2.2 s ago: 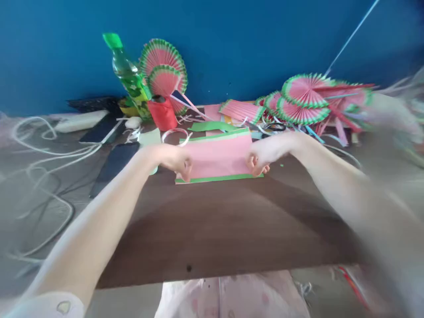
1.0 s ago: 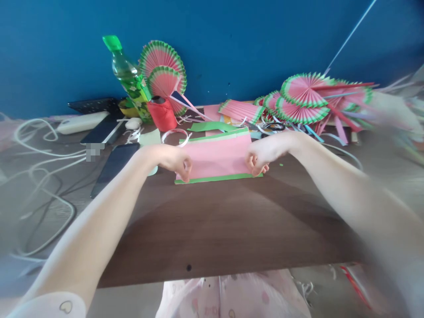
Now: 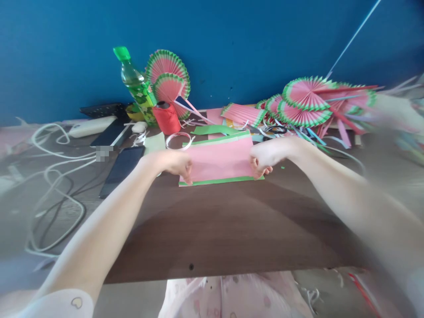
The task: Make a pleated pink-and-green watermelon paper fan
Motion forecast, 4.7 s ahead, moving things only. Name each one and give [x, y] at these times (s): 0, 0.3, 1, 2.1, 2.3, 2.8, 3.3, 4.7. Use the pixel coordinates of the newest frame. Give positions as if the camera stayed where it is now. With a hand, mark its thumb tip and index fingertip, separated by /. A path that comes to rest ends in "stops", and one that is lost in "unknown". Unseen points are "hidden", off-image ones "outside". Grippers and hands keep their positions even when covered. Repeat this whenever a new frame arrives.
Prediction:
pale green paper sheet: [155, 144] [155, 144] [155, 144] [155, 144] [155, 144] [155, 144] [148, 136] [185, 106]
black-handled scissors: [275, 131] [275, 131] [275, 131] [275, 131] [275, 131] [275, 131] [275, 131] [267, 96]
left hand: [189, 185]/[183, 178] [188, 185]/[182, 178] [201, 177]/[211, 168] [216, 199]/[224, 175] [216, 198]/[224, 174] [210, 194]/[202, 168] [164, 149]/[159, 145] [181, 105]/[177, 104]
right hand: [256, 181]/[262, 176] [255, 183]/[263, 175] [256, 180]/[267, 171] [240, 208]/[230, 180] [249, 206]/[239, 180] [248, 195]/[237, 175] [233, 136]/[230, 143] [288, 97]/[276, 84]

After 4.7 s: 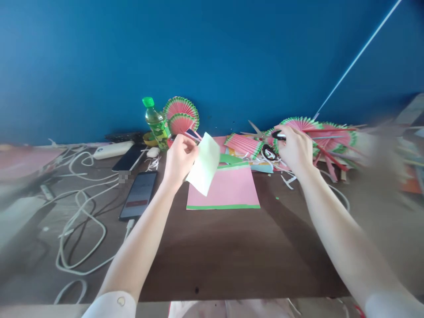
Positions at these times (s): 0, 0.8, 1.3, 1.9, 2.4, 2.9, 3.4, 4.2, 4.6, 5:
pale green paper sheet: [204, 164] [204, 167] [201, 168] [187, 151] [184, 150] [183, 147] [187, 149] [192, 152] stops
black-handled scissors: [265, 140] [268, 125] [244, 152] [232, 176] [234, 176] [233, 182] [225, 182] stops
left hand: [197, 149]/[193, 148] [200, 163]/[202, 155] [203, 162]/[194, 150] [186, 153]/[184, 148] [182, 152]/[179, 144] [181, 150]/[179, 143] [187, 152]/[184, 148] [192, 153]/[190, 150] stops
right hand: [282, 141]/[273, 128] [264, 143]/[271, 123] [250, 161]/[243, 155] [230, 186]/[228, 187] [234, 188]/[224, 174] [229, 189]/[229, 184] [225, 192]/[224, 187] [223, 191]/[224, 187] [224, 192]/[225, 187] [228, 191]/[226, 187]

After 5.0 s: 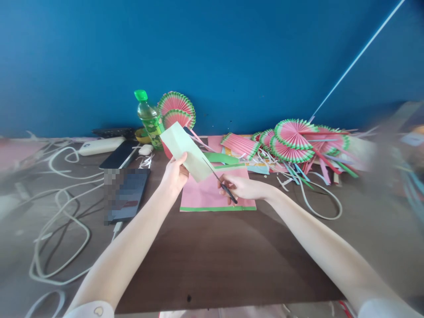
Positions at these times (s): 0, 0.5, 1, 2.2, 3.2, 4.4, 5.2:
pale green paper sheet: [187, 152] [187, 151] [189, 152] [199, 160] [206, 170] [212, 172] [219, 183]
black-handled scissors: [220, 182] [221, 183] [221, 180] [221, 178] [223, 175] [223, 172] [225, 171]
left hand: [187, 154]/[184, 150] [187, 154]/[185, 147] [197, 158]/[193, 152] [207, 165]/[205, 160] [211, 170]/[212, 168] [220, 177]/[221, 175] [223, 181]/[224, 177]
right hand: [223, 193]/[221, 189] [222, 193]/[222, 190] [220, 192]/[223, 190] [218, 190]/[225, 187] [216, 183]/[219, 184] [217, 175]/[221, 182] [219, 173]/[225, 178]

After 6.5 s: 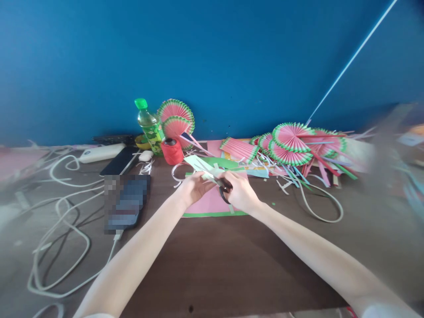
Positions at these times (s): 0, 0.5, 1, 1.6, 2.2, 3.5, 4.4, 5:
pale green paper sheet: [204, 168] [203, 172] [205, 172] [209, 176] [208, 176] [188, 172] [197, 182] [198, 183]
black-handled scissors: [221, 184] [230, 172] [225, 183] [224, 181] [223, 181] [227, 181] [223, 186] [223, 187]
left hand: [207, 174]/[210, 170] [205, 166]/[206, 164] [205, 168]/[205, 164] [208, 172]/[209, 167] [208, 171]/[209, 166] [193, 165]/[193, 165] [205, 176]/[202, 170] [204, 179]/[203, 171]
right hand: [221, 191]/[217, 182] [223, 177]/[224, 177] [217, 187]/[225, 188] [217, 186]/[226, 188] [215, 188]/[225, 189] [222, 189]/[227, 191] [220, 196]/[224, 197] [220, 196]/[224, 198]

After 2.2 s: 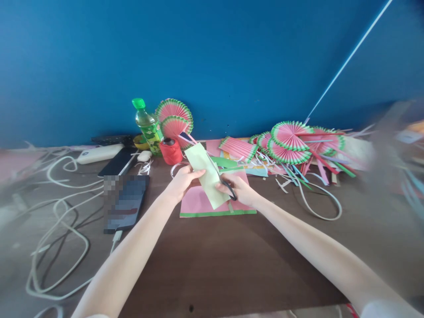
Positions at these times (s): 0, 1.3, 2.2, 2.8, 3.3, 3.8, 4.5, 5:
pale green paper sheet: [207, 176] [187, 171] [197, 182] [197, 182] [198, 183] [198, 183] [185, 174] [176, 172]
black-handled scissors: [222, 180] [226, 181] [222, 186] [222, 186] [223, 186] [223, 187] [233, 181] [260, 167]
left hand: [207, 171]/[208, 166] [192, 164]/[192, 165] [204, 176]/[201, 170] [203, 179]/[202, 171] [204, 180]/[202, 172] [203, 180]/[203, 172] [188, 173]/[187, 168] [173, 171]/[172, 158]
right hand: [215, 188]/[224, 189] [221, 188]/[227, 191] [219, 196]/[223, 197] [219, 195]/[223, 197] [220, 196]/[226, 197] [221, 195]/[225, 197] [229, 192]/[230, 189] [260, 178]/[261, 164]

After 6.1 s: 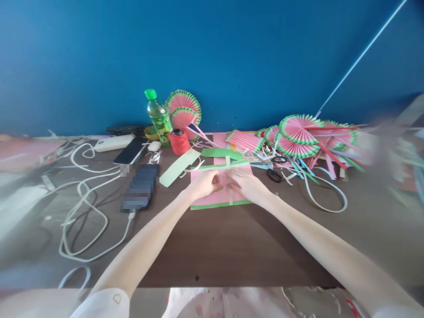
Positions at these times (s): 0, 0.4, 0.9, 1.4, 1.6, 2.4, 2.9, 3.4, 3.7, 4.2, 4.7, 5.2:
white tape roll: [191, 163] [191, 163] [191, 163] [191, 163] [191, 163] [191, 163] [191, 163] [191, 163] [191, 163] [189, 159] [183, 147] [188, 151]
thin pale green paper strip: [229, 182] [230, 192] [232, 196] [228, 194] [228, 194] stops
left hand: [223, 187]/[218, 184] [219, 190]/[211, 187] [209, 194]/[204, 190] [205, 193]/[203, 190] [203, 193]/[203, 190] [198, 197]/[198, 190] [197, 195]/[197, 189] [198, 196]/[198, 190] [196, 184]/[196, 182] [187, 168]/[188, 170] [180, 157]/[179, 158] [186, 165]/[189, 164]
right hand: [229, 184]/[223, 175] [231, 198]/[227, 184] [231, 204]/[230, 191] [233, 204]/[230, 191] [232, 205]/[229, 191] [233, 204]/[229, 192] [234, 204]/[228, 192] [234, 205]/[228, 192] [233, 204]/[230, 191] [236, 193]/[229, 186] [229, 158]/[222, 158] [222, 160]/[216, 161]

